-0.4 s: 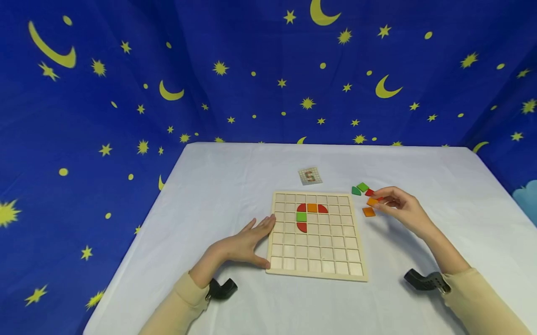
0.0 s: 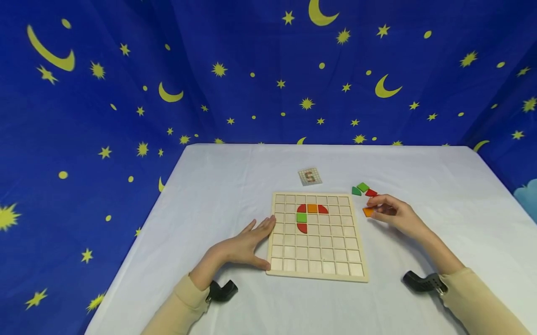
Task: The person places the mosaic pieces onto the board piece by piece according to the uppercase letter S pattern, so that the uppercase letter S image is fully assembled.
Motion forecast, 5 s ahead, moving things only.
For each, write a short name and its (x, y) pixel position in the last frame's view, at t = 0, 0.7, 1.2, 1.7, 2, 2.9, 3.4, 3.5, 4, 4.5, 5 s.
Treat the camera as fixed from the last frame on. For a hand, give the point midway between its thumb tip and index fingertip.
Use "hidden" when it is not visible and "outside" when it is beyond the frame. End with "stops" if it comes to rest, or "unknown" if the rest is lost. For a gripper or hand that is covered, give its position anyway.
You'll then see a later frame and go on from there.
orange square tile: (368, 212) (369, 212) (371, 197) (338, 206) (326, 210) (316, 222) (314, 227) stops
right hand: (368, 209) (368, 211) (370, 196) (337, 205) (326, 208) (312, 221) (309, 227) (309, 228) (313, 216) (331, 195) (341, 188)

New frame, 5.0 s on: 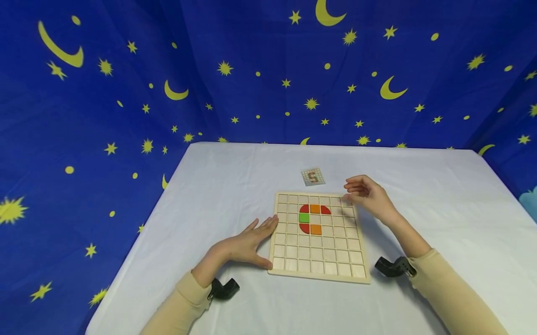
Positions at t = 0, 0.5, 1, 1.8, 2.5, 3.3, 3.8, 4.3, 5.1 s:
teal quarter-circle tile: (359, 192) (359, 192) (359, 192) (359, 191) (363, 183) (346, 198) (334, 212) (329, 219) (326, 230)
right hand: (344, 189) (361, 185) (359, 189) (356, 189) (360, 181) (343, 197) (331, 210) (326, 219) (322, 228)

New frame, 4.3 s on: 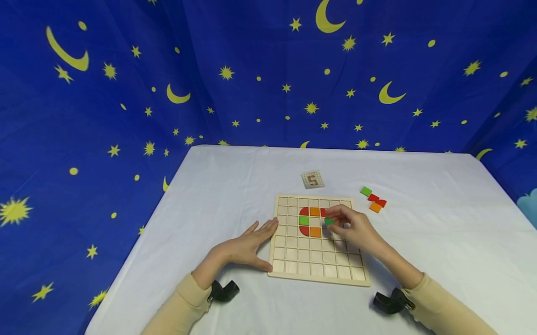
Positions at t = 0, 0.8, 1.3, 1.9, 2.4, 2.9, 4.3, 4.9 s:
teal quarter-circle tile: (329, 221) (326, 232) stops
light green square tile: (366, 191) (366, 191) (366, 191) (366, 191) (366, 191) (366, 191) (349, 195) (333, 225)
right hand: (326, 221) (321, 230) (321, 230) (348, 193) (369, 184) (368, 188) (349, 193) (333, 223)

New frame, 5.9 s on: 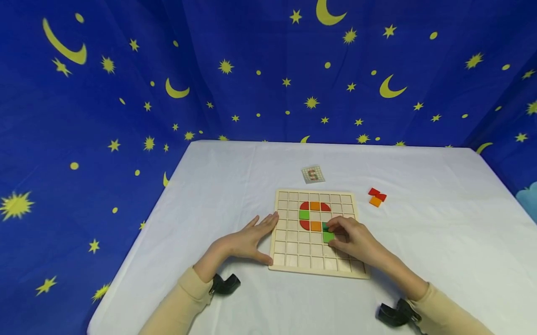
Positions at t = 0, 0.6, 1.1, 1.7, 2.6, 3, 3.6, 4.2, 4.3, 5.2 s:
red quarter-circle tile: (373, 192) (373, 192) (373, 192) (373, 192) (375, 187) (378, 182) (357, 192) (340, 213) (337, 217) (331, 237)
right hand: (326, 235) (334, 215) (374, 183) (378, 184) (371, 185) (373, 180) (353, 190) (334, 211) (332, 215) (326, 237)

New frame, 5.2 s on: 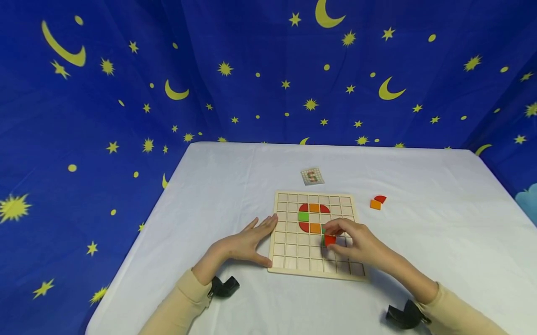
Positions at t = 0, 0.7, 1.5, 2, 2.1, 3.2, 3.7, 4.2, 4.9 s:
red quarter-circle tile: (330, 239) (328, 251) stops
right hand: (325, 239) (322, 251) (322, 251) (322, 249) (323, 247) (371, 202) (374, 201) (374, 202) (378, 194)

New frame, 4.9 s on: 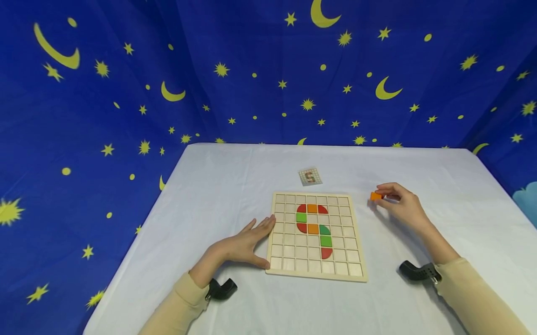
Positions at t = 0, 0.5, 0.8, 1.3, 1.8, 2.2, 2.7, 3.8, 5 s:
orange square tile: (376, 196) (370, 196) (352, 206) (327, 224) (315, 235) (314, 245) (314, 252) stops
right hand: (375, 194) (369, 194) (351, 204) (326, 222) (313, 235) (311, 244) (309, 251) (329, 213) (392, 186)

